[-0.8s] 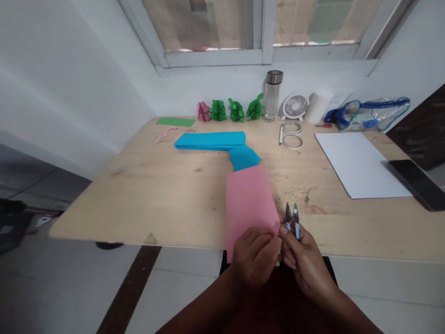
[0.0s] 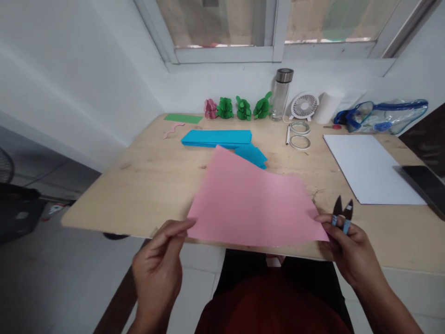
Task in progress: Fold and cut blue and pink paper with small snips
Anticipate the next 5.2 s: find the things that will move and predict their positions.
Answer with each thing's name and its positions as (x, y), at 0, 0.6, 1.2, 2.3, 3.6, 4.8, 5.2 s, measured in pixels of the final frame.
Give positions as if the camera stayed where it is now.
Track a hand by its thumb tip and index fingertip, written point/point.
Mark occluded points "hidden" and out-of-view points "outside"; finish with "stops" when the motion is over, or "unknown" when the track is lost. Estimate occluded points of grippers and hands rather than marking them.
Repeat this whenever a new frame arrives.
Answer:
pink paper sheet: (256, 204) (265, 216) (262, 210) (264, 205) stops
small black and blue snips: (341, 218) (345, 232) (335, 233) (324, 210) (321, 206) (319, 208) (318, 209)
left hand: (188, 232)/(192, 225) (217, 250)/(236, 234) (219, 235)/(226, 236) (242, 226)/(243, 204) (247, 220)/(246, 198) stops
right hand: (322, 223)/(318, 219) (326, 240)/(321, 231) (320, 237)/(317, 227) (310, 208)/(314, 213) (311, 207)/(316, 218) (310, 208)/(311, 214) (310, 207)/(309, 212)

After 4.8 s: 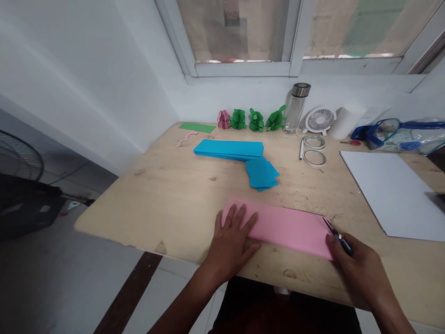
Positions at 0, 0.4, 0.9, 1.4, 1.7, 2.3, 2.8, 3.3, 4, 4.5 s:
small black and blue snips: (339, 238) (337, 238) (337, 237) (338, 237) (340, 238) (307, 246) (245, 267) (245, 267) (283, 281) (336, 302)
right hand: (328, 237)/(328, 242) (328, 236)/(326, 240) (329, 237)/(328, 242) (328, 237)/(329, 243) (329, 237)/(330, 244) (314, 249)/(297, 231) (258, 261)/(243, 240) (257, 263)/(243, 241) (293, 274)/(275, 247) (347, 291)/(322, 264)

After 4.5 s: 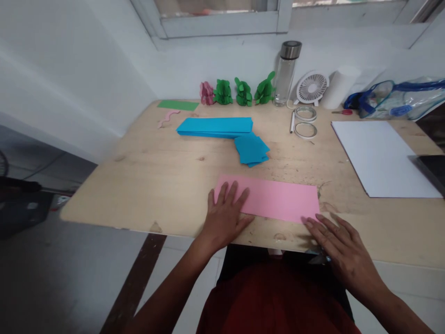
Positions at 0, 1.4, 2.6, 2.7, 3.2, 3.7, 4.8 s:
small black and blue snips: (320, 255) (299, 252) (276, 233) (255, 234) (258, 244) (263, 242) (263, 241)
left hand: (250, 215)/(248, 191) (251, 242)/(249, 213) (219, 206)/(229, 202) (220, 208)/(229, 202) (218, 212)/(226, 200) (245, 233)/(251, 211) (227, 225)/(228, 200)
right hand: (331, 246)/(309, 226) (310, 243)/(291, 224) (285, 227)/(266, 210) (266, 226)/(248, 212) (267, 236)/(250, 221) (274, 234)/(255, 219) (272, 236)/(259, 216)

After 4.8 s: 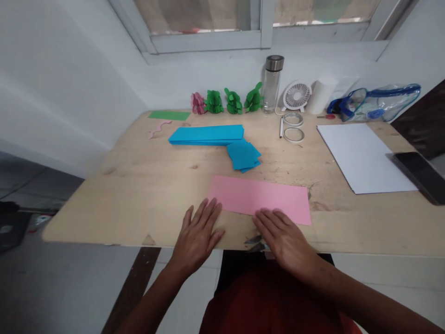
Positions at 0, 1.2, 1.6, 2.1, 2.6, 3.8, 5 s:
pink paper sheet: (259, 199) (259, 199) (258, 199) (259, 204) (257, 205) (257, 205) (238, 225)
small black and blue snips: (259, 244) (305, 186) (303, 184) (302, 191) (300, 207) (327, 217) (283, 212)
left hand: (222, 232)/(222, 206) (232, 226)/(239, 215) (264, 231)/(267, 214) (275, 247)/(274, 223) (279, 260)/(276, 230) (291, 248)/(287, 241) (210, 261)/(217, 256)
right hand: (267, 239)/(254, 219) (305, 189)/(294, 180) (301, 185)/(292, 180) (300, 192)/(289, 185) (299, 205)/(284, 197) (317, 220)/(305, 204) (267, 227)/(261, 222)

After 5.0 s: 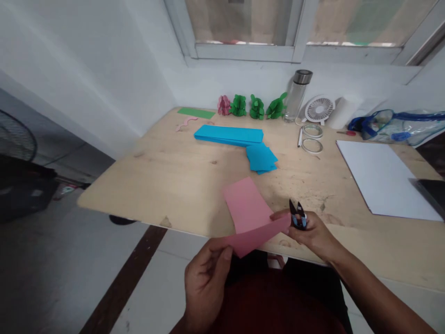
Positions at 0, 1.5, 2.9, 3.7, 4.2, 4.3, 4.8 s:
pink paper sheet: (254, 221) (247, 206) (248, 206) (249, 209) stops
small black and blue snips: (298, 216) (270, 202) (273, 203) (291, 201) (278, 229) (278, 230) (273, 236)
left hand: (226, 248)/(231, 246) (241, 225)/(239, 205) (236, 221)/(239, 204) (232, 220)/(238, 201) (233, 229)/(239, 204) (237, 234)/(240, 204) (237, 235)/(241, 207)
right hand: (281, 228)/(275, 223) (264, 202)/(266, 206) (265, 202)/(265, 200) (280, 206)/(278, 193) (269, 231)/(263, 215) (268, 232)/(262, 216) (267, 238)/(258, 225)

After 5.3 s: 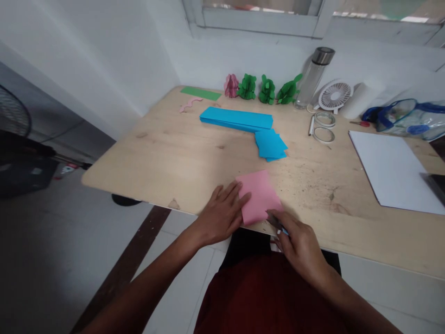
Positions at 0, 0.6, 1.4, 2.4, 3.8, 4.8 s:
small black and blue snips: (278, 225) (240, 241) (239, 242) (241, 243) (263, 254) (284, 245)
right hand: (281, 231)/(265, 213) (249, 232)/(236, 225) (249, 232)/(236, 226) (251, 235)/(238, 226) (269, 243)/(255, 230) (293, 239)/(278, 221)

